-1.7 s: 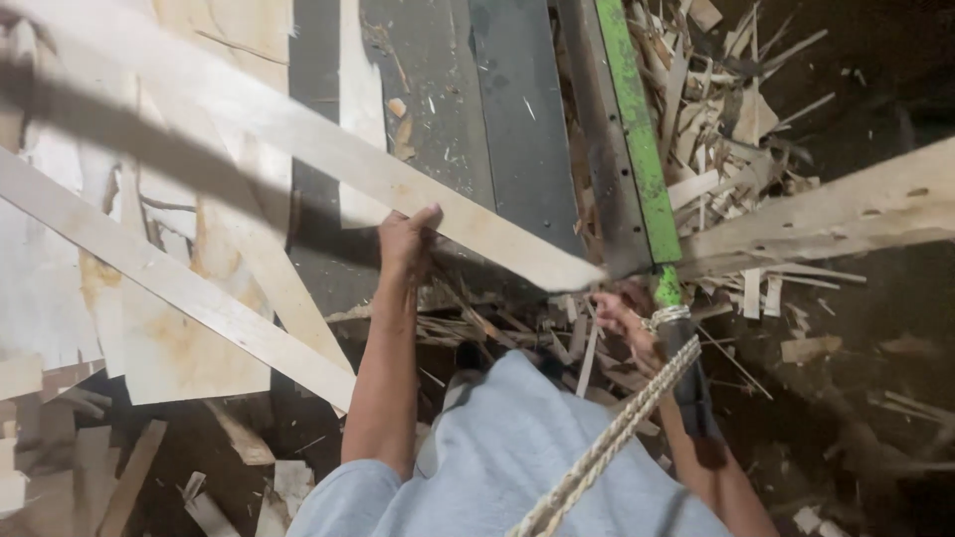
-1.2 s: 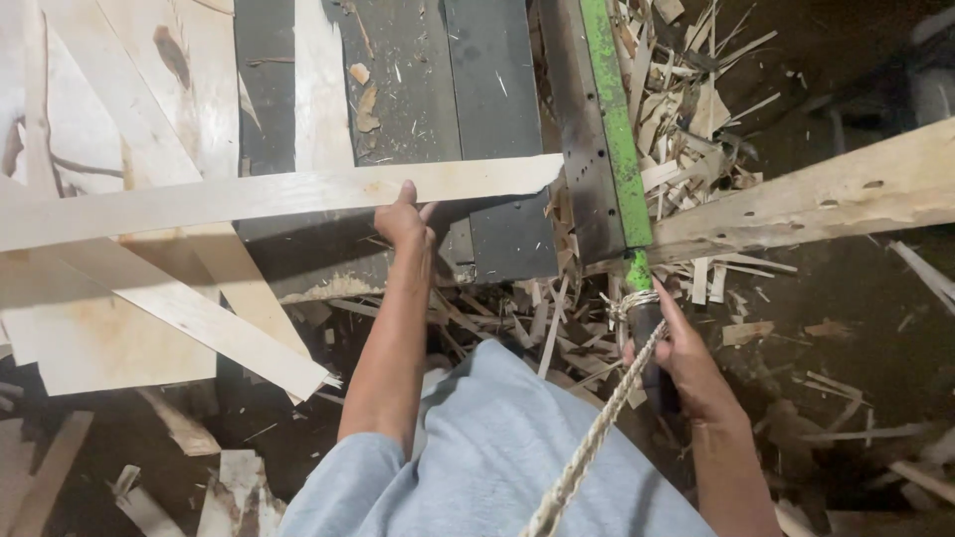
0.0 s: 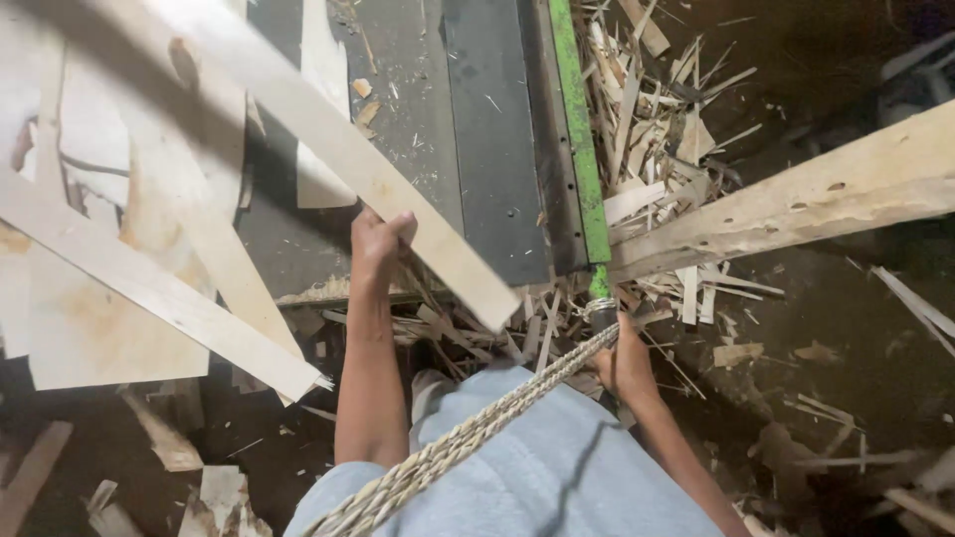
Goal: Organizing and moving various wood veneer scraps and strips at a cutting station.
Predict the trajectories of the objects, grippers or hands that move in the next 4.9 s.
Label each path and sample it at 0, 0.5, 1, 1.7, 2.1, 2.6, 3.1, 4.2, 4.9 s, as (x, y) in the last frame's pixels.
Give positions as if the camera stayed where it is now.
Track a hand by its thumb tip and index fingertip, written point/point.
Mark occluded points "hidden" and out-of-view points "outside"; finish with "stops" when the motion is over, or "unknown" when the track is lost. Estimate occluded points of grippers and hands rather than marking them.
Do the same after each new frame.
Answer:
long straight veneer strip with amber stain: (306, 116) (378, 159) (375, 153) (129, 215) (10, 227) stops
wide irregular veneer piece: (324, 67) (324, 67) (324, 67) (324, 67) (324, 67) (327, 70) (391, 96) (417, 191) (356, 199)
green cutter blade arm with black handle: (579, 134) (577, 124) (567, 109) (543, 90) (555, 83) (556, 86) (565, 97) (563, 120) (563, 120)
left hand: (407, 213)/(404, 208) (313, 308)/(306, 298) (379, 259)/(340, 219) (185, 252)/(178, 236) (285, 192)/(242, 190) (337, 190)/(307, 182) (401, 230)/(392, 209) (409, 275)/(403, 249) (267, 447)/(274, 414)
right hand: (595, 350)/(606, 321) (584, 347)/(601, 325) (590, 346)/(605, 330) (587, 332)/(609, 318) (593, 336)/(613, 320) (594, 351)/(614, 324) (600, 346)/(611, 337) (486, 338)/(486, 311) (427, 205)/(446, 151)

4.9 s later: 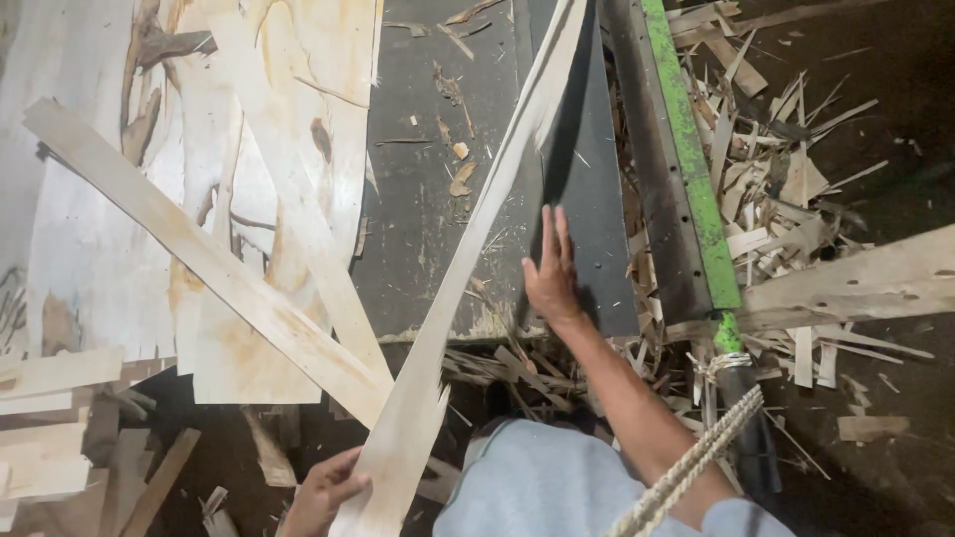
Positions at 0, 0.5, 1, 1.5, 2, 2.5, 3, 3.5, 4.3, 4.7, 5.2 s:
wide irregular veneer piece: (469, 254) (442, 268) (69, 255) (367, 262) (486, 254) (503, 207) (472, 208) (505, 253) (508, 250) (432, 205) (583, 248)
short narrow veneer strip with splintered tip: hidden hidden hidden hidden hidden hidden (293, 323) (370, 277) (386, 295) (405, 260) (418, 241)
green cutter blade arm with black handle: (692, 164) (692, 164) (692, 164) (692, 164) (692, 164) (692, 164) (692, 164) (703, 189) (692, 208) (691, 206) (714, 212)
right hand: (527, 257)/(550, 207) (499, 189)/(484, 166) (278, 133)/(294, 134) (193, 9)/outside (552, 152)/(542, 146) (593, 245)/(587, 236) (695, 393)/(662, 383) (692, 443)/(730, 368) (673, 418)/(694, 400) (682, 422)/(704, 397) (693, 422)/(711, 399)

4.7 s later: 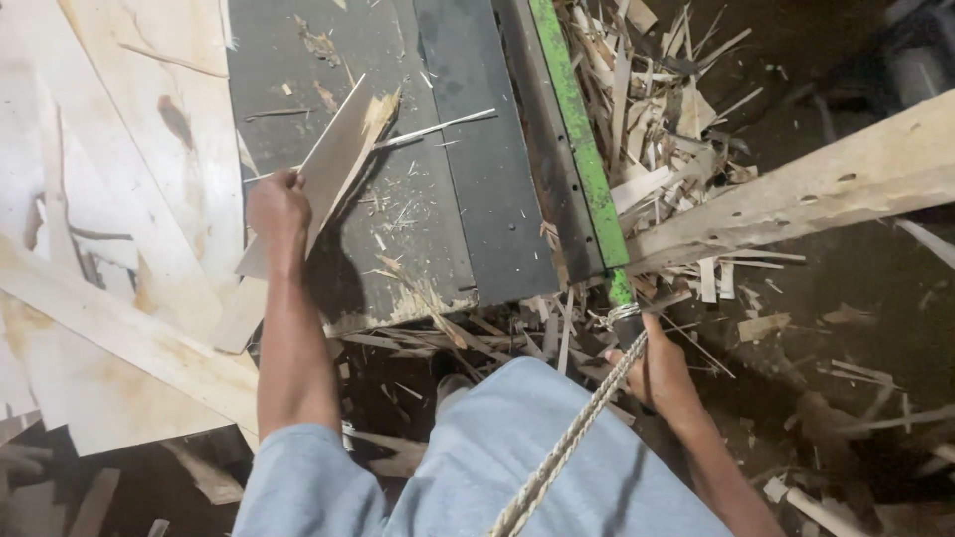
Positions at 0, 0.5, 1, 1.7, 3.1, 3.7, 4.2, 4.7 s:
wide irregular veneer piece: (325, 172) (500, 195) (532, 171) (534, 174) (530, 174) (492, 146) (477, 212) (268, 306)
short narrow veneer strip with splintered tip: (306, 239) (310, 214) stops
green cutter blade arm with black handle: (582, 142) (598, 145) (604, 144) (595, 156) (582, 166) (593, 154) (585, 141) (565, 101)
left hand: (304, 179)/(297, 176) (476, 199)/(471, 190) (518, 202)/(500, 161) (519, 198)/(510, 164) (517, 201)/(508, 171) (493, 172)/(467, 146) (487, 249)/(454, 223) (301, 326)/(270, 311)
right hand: (607, 353)/(624, 326) (615, 353)/(630, 328) (620, 349)/(635, 317) (616, 343)/(633, 312) (603, 336)/(615, 320) (612, 340)/(624, 318) (618, 337)/(638, 313) (628, 327)/(638, 312)

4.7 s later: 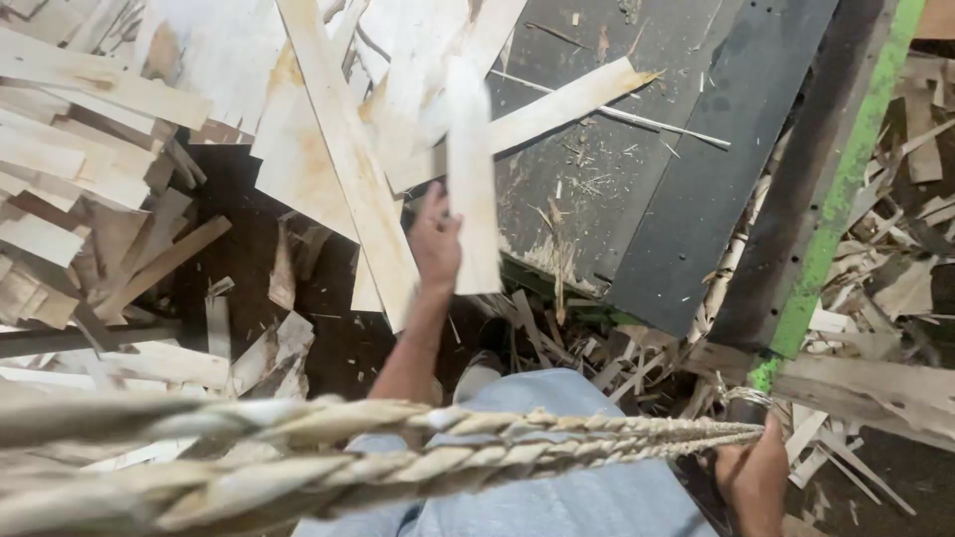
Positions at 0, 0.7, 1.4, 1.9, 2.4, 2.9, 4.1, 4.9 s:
wide irregular veneer piece: (472, 176) (359, 141) stops
short narrow veneer strip with splintered tip: (522, 124) (522, 145) (658, 233) (674, 244) (703, 221) (714, 219) (721, 220) (689, 201)
green cutter blade arm with black handle: (843, 186) (843, 209) (862, 235) (885, 252) (890, 252) (850, 247) (785, 237) (841, 235)
left hand: (456, 214)/(442, 186) (475, 187)/(474, 150) (616, 275)/(632, 247) (636, 256)/(665, 269) (666, 277)/(670, 230) (680, 262)/(695, 222) (690, 253)/(705, 221) (672, 264)/(660, 224)
right hand: (718, 424)/(737, 419) (700, 434)/(739, 434) (700, 431)/(725, 428) (704, 436)/(730, 431) (713, 440)/(754, 417) (698, 427)/(749, 403) (648, 410)/(674, 405) (682, 427)/(714, 420)

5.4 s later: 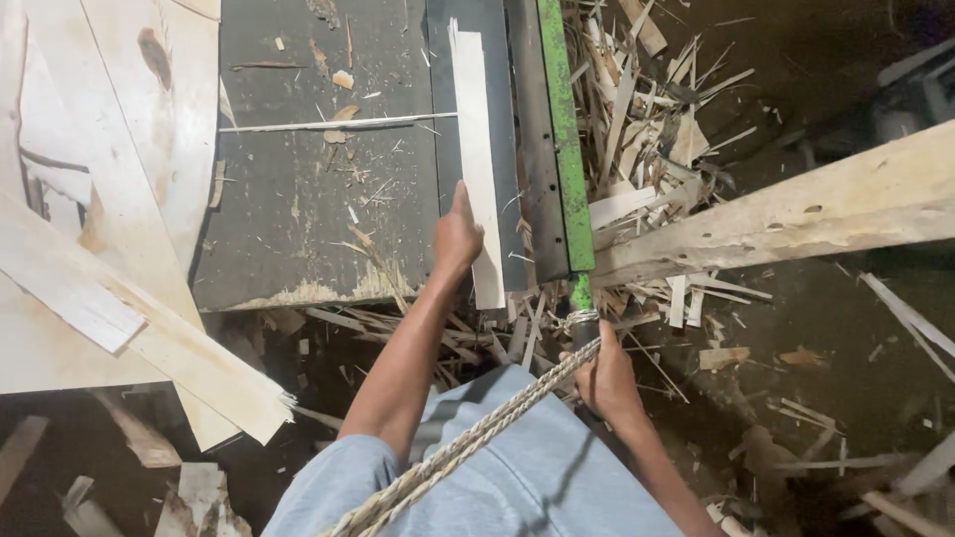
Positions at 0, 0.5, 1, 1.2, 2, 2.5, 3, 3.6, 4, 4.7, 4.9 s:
long straight veneer strip with amber stain: (90, 268) (90, 268) (90, 268) (90, 268) (90, 268) (90, 268) (90, 268) (90, 268) outside outside outside
long cream veneer strip: (107, 164) (107, 164) (107, 164) (107, 164) (107, 164) (107, 164) (107, 164) (107, 164) outside outside outside
wide irregular veneer piece: (52, 279) (52, 279) (52, 279) (52, 279) (52, 279) (52, 279) (52, 279) (12, 262) outside outside outside
short narrow veneer strip with splintered tip: (477, 167) (494, 151) (497, 151) (497, 157) (488, 159) (436, 204) (323, 238) (172, 212) (108, 215) (100, 239) (82, 249)
green cutter blade arm with black handle: (566, 137) (557, 147) (558, 151) (552, 157) (539, 160) (554, 126) outside outside outside hidden hidden
left hand: (478, 226)/(462, 185) (485, 204)/(476, 167) (486, 190)/(479, 164) (487, 192)/(480, 166) (482, 198)/(474, 176) (450, 270)/(442, 254) (344, 316)/(335, 296) (196, 269)/(151, 276) (156, 271)/(188, 273) (144, 273)/(149, 261) (136, 280)/(125, 267)
right hand: (566, 355)/(581, 337) (558, 351)/(574, 328) (560, 357)/(573, 331) (555, 354)/(570, 330) (544, 349)/(557, 329) (564, 339)/(565, 326) (393, 345)/(392, 318) (244, 296)/(267, 259) (228, 332)/(223, 282) (234, 336)/(237, 286) (235, 333)/(242, 279)

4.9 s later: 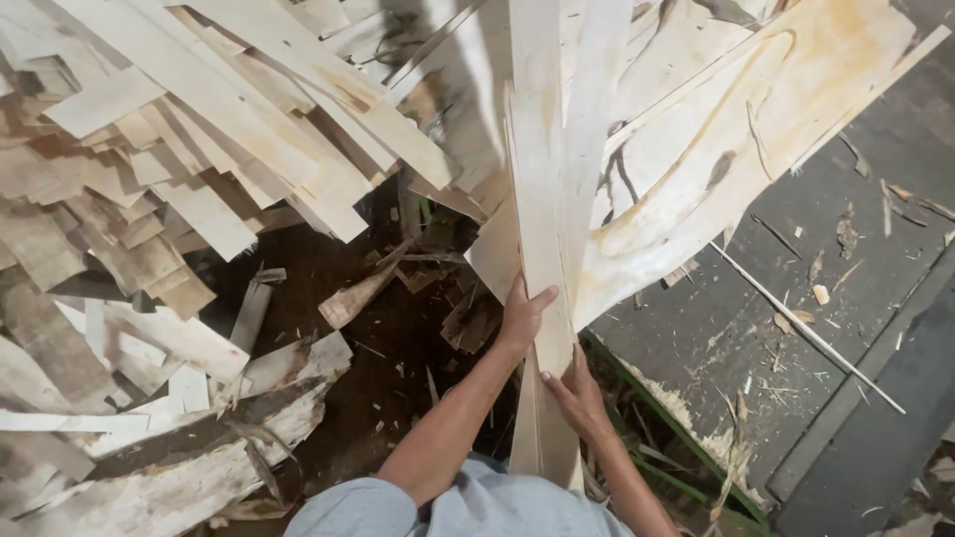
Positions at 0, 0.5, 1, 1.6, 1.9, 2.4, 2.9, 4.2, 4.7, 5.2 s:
long straight veneer strip with amber stain: (539, 97) (510, 96) (223, 90) hidden hidden hidden hidden hidden hidden hidden
long cream veneer strip: (592, 104) (547, 80) (287, 77) hidden hidden hidden hidden hidden hidden hidden
wide irregular veneer piece: (534, 201) (512, 193) hidden hidden hidden hidden hidden hidden hidden hidden
bunch of stacked veneer strips: (276, 97) (276, 97) (276, 97) (276, 97) (276, 97) (156, 39) outside outside stops
large whitish veneer sheet with knots: (485, 90) (485, 90) (485, 90) (485, 90) (485, 90) (485, 90) (485, 90) (485, 90) (624, 64) (657, 20)
left hand: (555, 288)/(545, 265) (542, 284)/(515, 248) (144, 194)/(91, 197) (401, 295)/(433, 291) (329, 247)/(344, 241) (339, 242)/(338, 240) (190, 66)/(183, 84) (470, 154)/(438, 123) (467, 120)/(452, 124) (517, 143)/(526, 104)
right hand: (544, 375)/(574, 340) (542, 371)/(572, 332) (346, 211)/(344, 137) (451, 296)/(454, 284) (413, 226)/(405, 234) (396, 209)/(390, 212) (269, 55)/(271, 59) (600, 222)/(640, 158) (637, 176)/(712, 89) (460, 245)/(531, 203)

